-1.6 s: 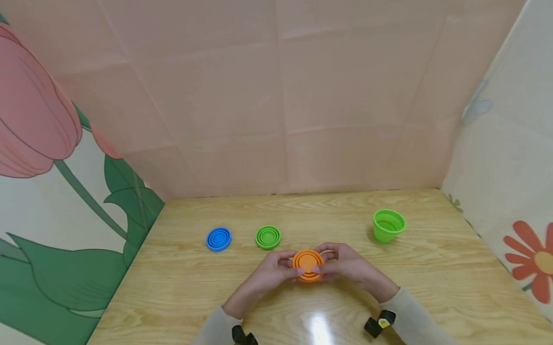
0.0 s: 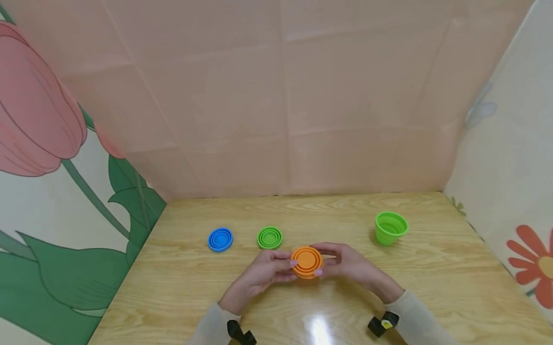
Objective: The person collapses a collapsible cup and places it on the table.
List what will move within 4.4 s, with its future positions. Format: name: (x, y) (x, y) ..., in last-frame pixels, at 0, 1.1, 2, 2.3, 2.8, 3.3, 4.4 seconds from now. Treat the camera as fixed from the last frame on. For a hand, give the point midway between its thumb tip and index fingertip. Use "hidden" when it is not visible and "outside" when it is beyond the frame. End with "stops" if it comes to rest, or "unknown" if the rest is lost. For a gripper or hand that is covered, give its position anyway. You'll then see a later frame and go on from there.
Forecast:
orange collapsible cup: (307, 262) (311, 254) (312, 256) (310, 258) (311, 259) (310, 255) (322, 246)
left hand: (309, 261) (308, 254) (310, 258) (309, 259) (309, 259) (304, 251) (321, 243)
right hand: (323, 260) (328, 254) (330, 253) (334, 254) (333, 255) (333, 254) (342, 244)

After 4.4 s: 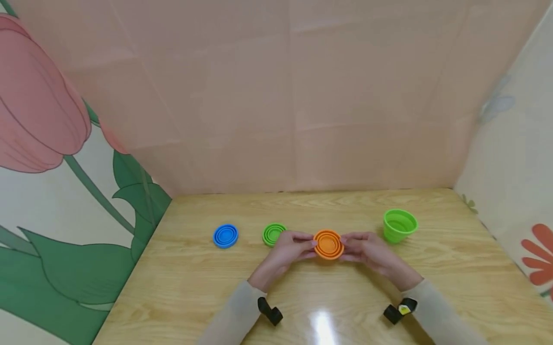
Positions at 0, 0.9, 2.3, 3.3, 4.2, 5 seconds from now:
orange collapsible cup: (328, 244) (338, 237) (334, 239) stops
large green collapsible cup: (399, 225) (399, 225) (399, 225) (399, 225) (398, 226) (375, 225)
left hand: (327, 241) (336, 231) (339, 222) (386, 222) (406, 226) (381, 225)
right hand: (349, 242) (359, 231) unknown

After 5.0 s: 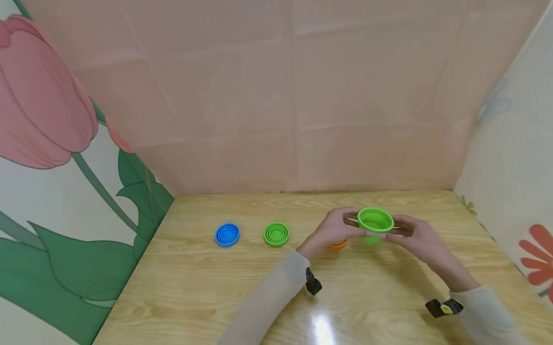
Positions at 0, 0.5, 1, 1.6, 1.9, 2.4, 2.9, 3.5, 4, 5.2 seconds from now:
large green collapsible cup: (375, 224) (340, 238) (311, 258) (307, 256) (309, 254) (313, 257) (315, 259) (313, 264) (309, 257) (308, 256)
left hand: (381, 225) (345, 239) (317, 259) (313, 257) (316, 255) (317, 255) (313, 250) (312, 251) (305, 248) (308, 247)
right hand: (393, 227) (357, 240) (330, 259) (325, 258) (326, 256) (329, 254) (333, 252) (334, 248) (334, 243) (330, 250)

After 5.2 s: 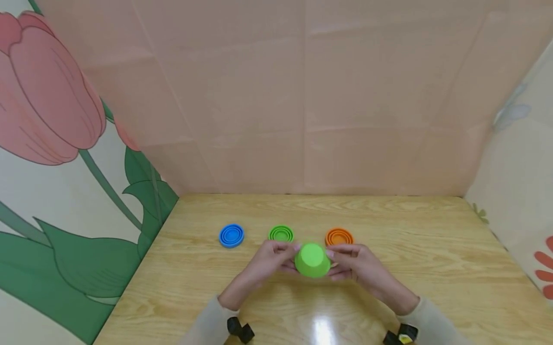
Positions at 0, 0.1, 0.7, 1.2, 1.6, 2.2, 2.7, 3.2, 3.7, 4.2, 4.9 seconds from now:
large green collapsible cup: (313, 261) (313, 261) (318, 262) (319, 261) (319, 263) (321, 265) (323, 269) (324, 270) (324, 272) (320, 268) (317, 264)
left hand: (313, 251) (314, 253) (318, 257) (318, 256) (320, 254) (323, 257) (324, 261) (326, 263) (325, 266) (320, 263) (319, 255)
right hand: (335, 255) (335, 256) (337, 256) (338, 256) (336, 257) (339, 261) (338, 262) (340, 263) (341, 265) (338, 262) (333, 265)

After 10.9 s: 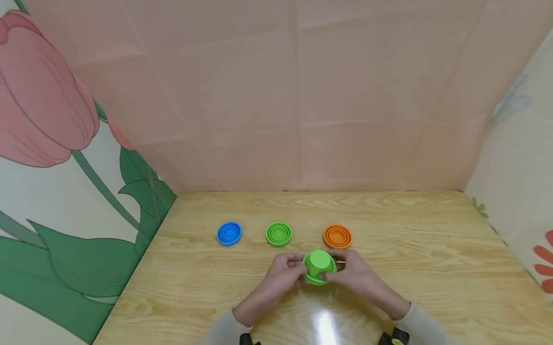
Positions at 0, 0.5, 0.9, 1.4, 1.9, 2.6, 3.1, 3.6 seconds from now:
right hand: (330, 267) (334, 258) (337, 256) (336, 258) (335, 258) (333, 260) (332, 264) (334, 268)

